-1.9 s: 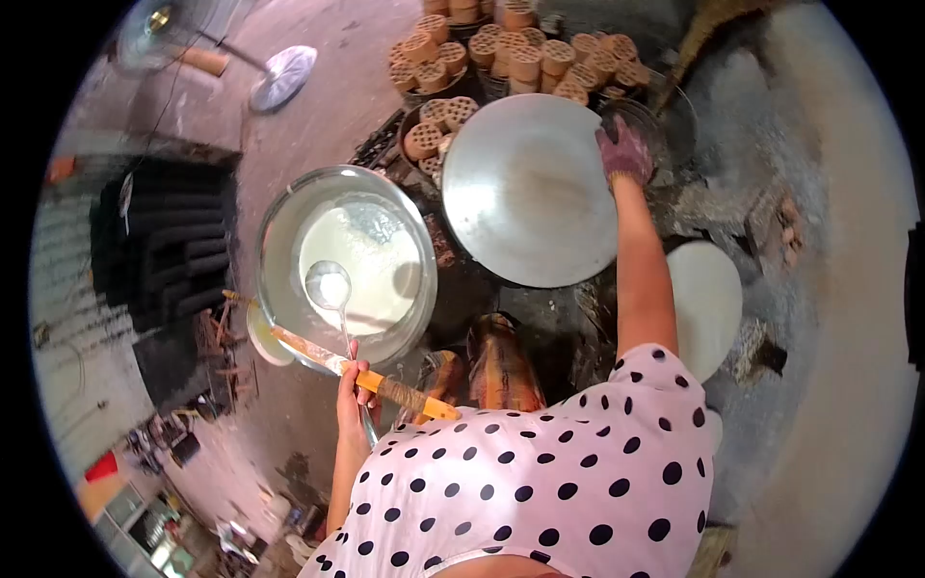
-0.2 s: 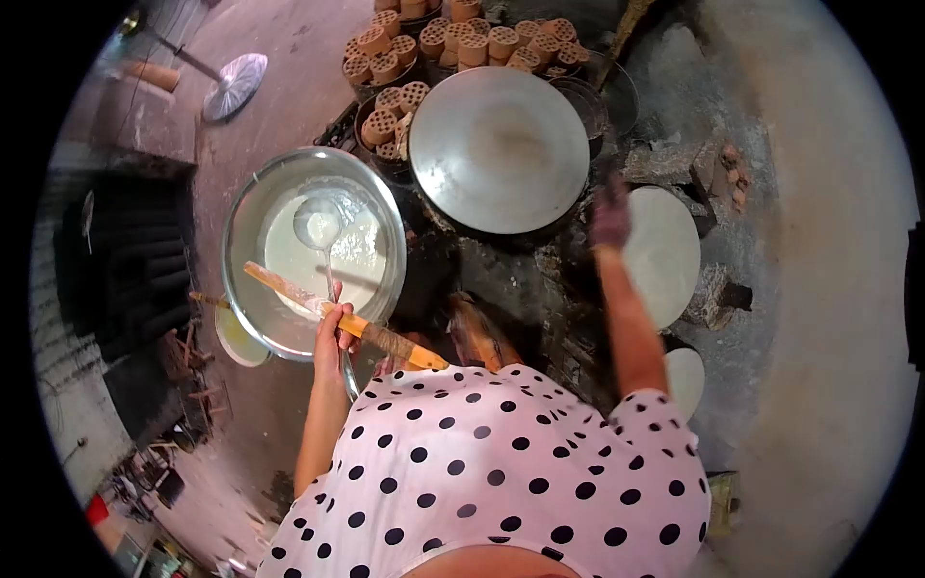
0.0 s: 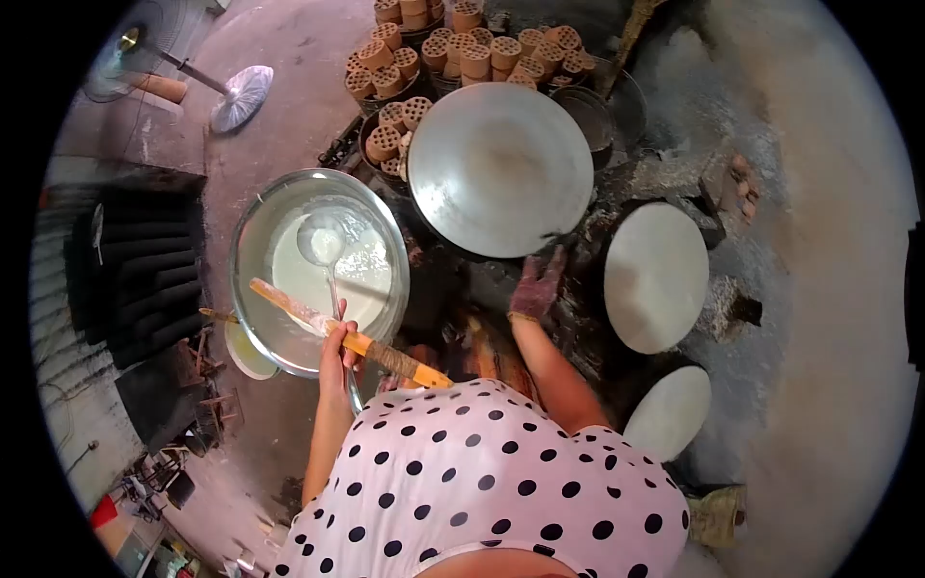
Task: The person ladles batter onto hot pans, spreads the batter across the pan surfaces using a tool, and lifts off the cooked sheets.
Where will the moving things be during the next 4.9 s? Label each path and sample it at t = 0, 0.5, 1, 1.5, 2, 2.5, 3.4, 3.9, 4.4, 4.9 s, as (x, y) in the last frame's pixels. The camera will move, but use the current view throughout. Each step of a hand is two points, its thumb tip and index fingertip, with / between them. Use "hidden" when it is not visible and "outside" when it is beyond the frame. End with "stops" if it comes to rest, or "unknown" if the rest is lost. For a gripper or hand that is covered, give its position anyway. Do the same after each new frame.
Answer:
metal ladle: (332, 293) (324, 309) (361, 321) (438, 474) (423, 546) (374, 454) (290, 292) (319, 302) (254, 400) (180, 443)
long wooden batter spreader: (350, 338) (341, 353) (352, 358) (390, 475) (389, 541) (393, 456) (344, 319) (350, 318) (318, 358) (222, 342)
dark wiping cloth: (548, 256) (467, 89) (542, 381) (385, 525) (365, 555) hidden hidden hidden hidden hidden
left hand: (339, 326)/(343, 305) (338, 341)/(335, 322) (355, 351)/(366, 324) (408, 481)/(430, 470) (400, 549)/(415, 538) (366, 466)/(375, 458) (284, 297)/(289, 294) (322, 305)/(326, 307) (262, 415)/(264, 393) (187, 453)/(183, 425)
right hand: (536, 253)/(565, 243) (462, 101)/(463, 96) (533, 382)/(546, 375) (392, 540)/(392, 529) (357, 567)/(355, 560) (381, 496)/(387, 486) (354, 339)/(359, 319) (365, 338)/(364, 323) (379, 375)/(346, 361) (289, 356)/(247, 338)

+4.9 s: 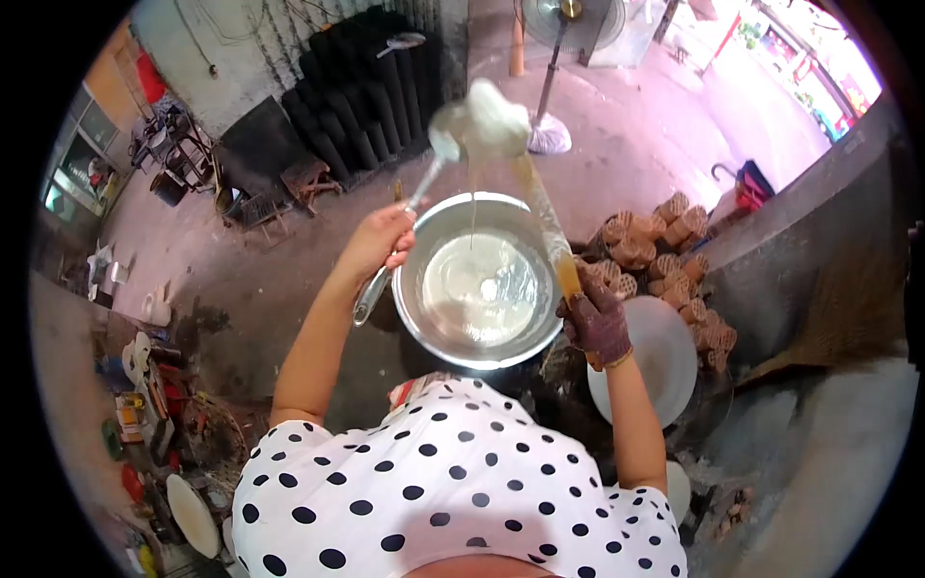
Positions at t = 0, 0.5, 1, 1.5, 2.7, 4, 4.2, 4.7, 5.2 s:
metal ladle: (415, 202) (450, 251) (473, 245) (608, 334) (674, 330) (486, 298) (451, 301) (430, 295) (427, 306)
long wooden batter spreader: (556, 246) (523, 291) (541, 300) (608, 399) (658, 412) (670, 376) (671, 402) (671, 385) (655, 364)
left hand: (415, 212)/(430, 206) (449, 249)/(461, 253) (470, 249)/(480, 252) (597, 335)/(605, 340) (659, 340)/(668, 330) (478, 304)/(485, 304) (451, 303)/(458, 305) (425, 306)/(426, 313) (422, 314)/(422, 323)
right hand: (574, 300)/(573, 267) (545, 332)/(549, 309) (547, 349)/(561, 328) (582, 444)/(604, 434) (629, 419)/(635, 423) (654, 400)/(656, 400) (652, 416)/(660, 415) (653, 409)/(660, 407) (645, 400)/(654, 394)

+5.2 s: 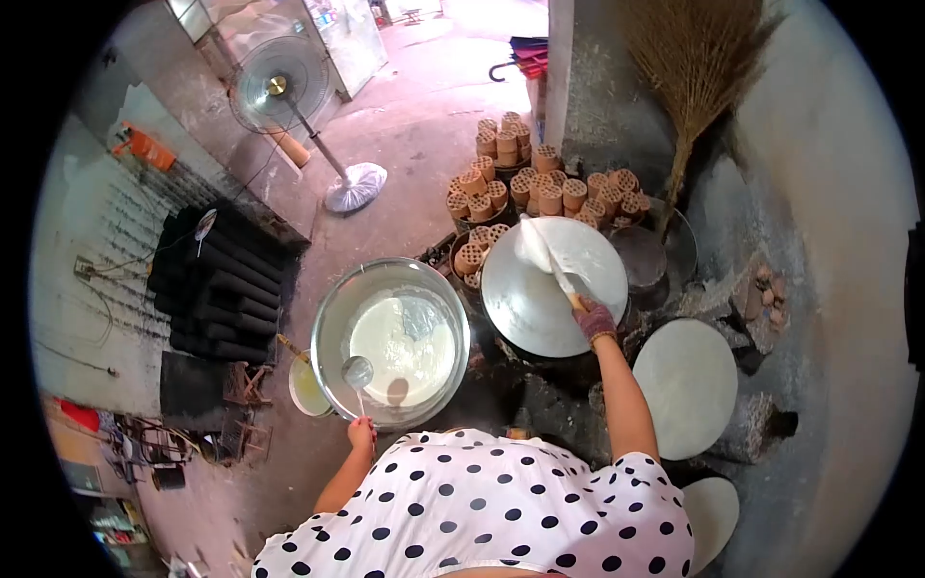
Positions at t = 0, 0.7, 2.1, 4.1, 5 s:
metal ladle: (361, 405) (361, 409) (370, 409) (427, 376) (449, 370)
long wooden batter spreader: (559, 275) (561, 278) (633, 333) (576, 365) (581, 330)
left hand: (363, 413)/(370, 418) (365, 423)/(369, 427) (372, 423)/(378, 428) (420, 395)/(429, 392) (436, 396)/(447, 388)
right hand: (580, 309)/(585, 296) (584, 307)/(591, 291) (620, 367)/(621, 354) (571, 384)/(568, 391) (573, 360)/(582, 346)

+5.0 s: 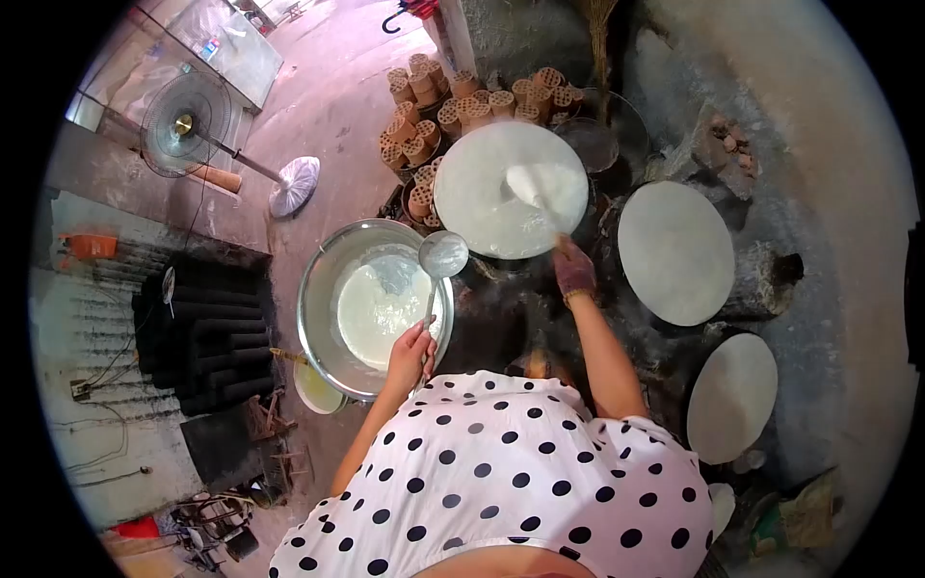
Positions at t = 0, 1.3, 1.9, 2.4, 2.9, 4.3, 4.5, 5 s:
metal ladle: (431, 301) (473, 236) (416, 288) (460, 326) (602, 439) (694, 473) (699, 472) (698, 520)
long wooden batter spreader: (551, 220) (514, 227) (537, 281) (530, 301) (623, 469) (711, 483) (724, 498) (746, 513)
round cooked batter sheet: (720, 507) (720, 507) (720, 507) (720, 507) (720, 507) (720, 507) outside outside
left hand: (427, 332)/(435, 321) (474, 238)/(480, 245) (412, 307)/(423, 296) (446, 345)/(462, 336) (573, 451)/(590, 445) (692, 474)/(688, 474) (697, 472)/(693, 472) (690, 522)/(686, 521)
right hand: (553, 251)/(557, 236) (535, 282)/(531, 272) (566, 303)/(571, 287) (537, 341)/(543, 341) (578, 496)/(590, 499) (685, 511)/(687, 514) (699, 527)/(699, 530) (712, 539)/(709, 542)

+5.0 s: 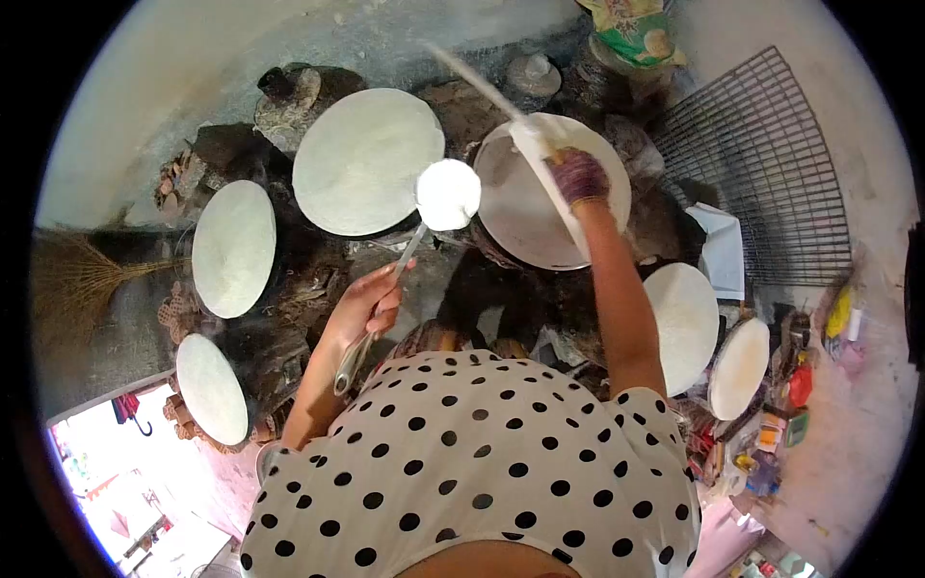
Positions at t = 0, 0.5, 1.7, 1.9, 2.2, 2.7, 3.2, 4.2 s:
metal ladle: (408, 254) (446, 279) (404, 266) (397, 266) (368, 269) (539, 255) (663, 301) (617, 196)
long wooden batter spreader: (509, 110) (659, 193) (616, 116) (600, 108) (665, 108) (789, 295) (773, 339) (728, 281)
round cooked batter sheet: (549, 185) (580, 198) (560, 188) (556, 181) (576, 170) (709, 303) (785, 387) (741, 369)
left hand: (393, 279)/(412, 271) (437, 310)/(445, 290) (397, 280)/(411, 268) (390, 282)/(404, 269) (369, 292)/(383, 273) (523, 284)/(537, 271) (657, 309)/(657, 302) (623, 199)/(624, 200)
right hand: (544, 160)/(560, 160) (642, 221)/(640, 230) (625, 159)/(631, 166) (616, 166)/(635, 163) (658, 158)/(659, 172) (761, 315)/(763, 314) (767, 391)/(765, 393) (700, 353)/(707, 340)

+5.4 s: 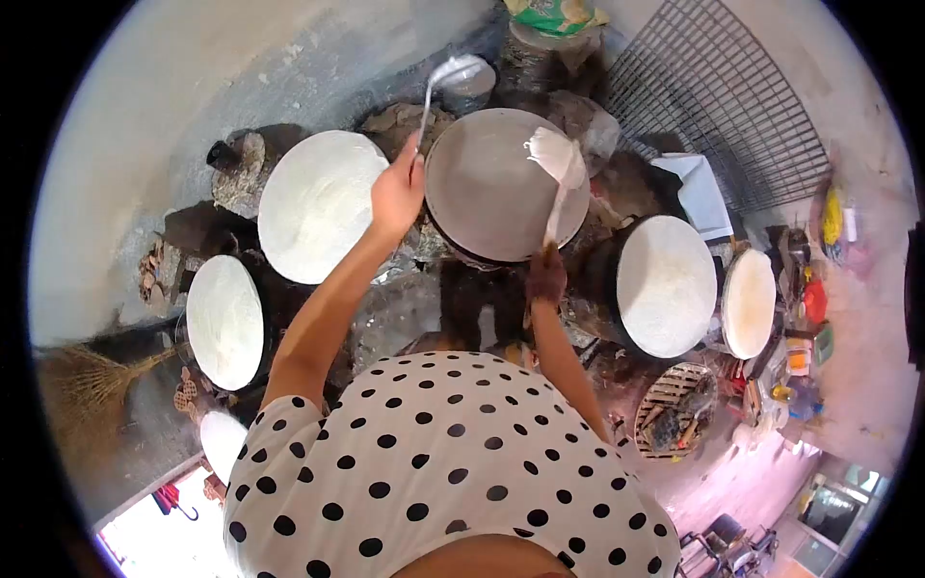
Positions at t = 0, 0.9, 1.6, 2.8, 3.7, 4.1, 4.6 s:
metal ladle: (425, 118) (373, 266) (402, 288) (402, 313) (422, 355) (412, 365) (376, 395)
long wooden batter spreader: (556, 214) (547, 184) (527, 172) (533, 175) (513, 202) (511, 223) (440, 245)
left hand: (423, 161)/(418, 133) (378, 296)/(390, 288) (410, 314)/(417, 304) (411, 338)/(417, 324) (434, 374)/(436, 362) (420, 386)/(426, 374) (385, 419)/(393, 407)
right hand: (542, 249)/(554, 238) (546, 229)/(545, 210) (551, 203)/(551, 190) (563, 197)/(559, 182) (570, 212)/(563, 195) (520, 273)/(520, 255) (453, 279)/(460, 291)

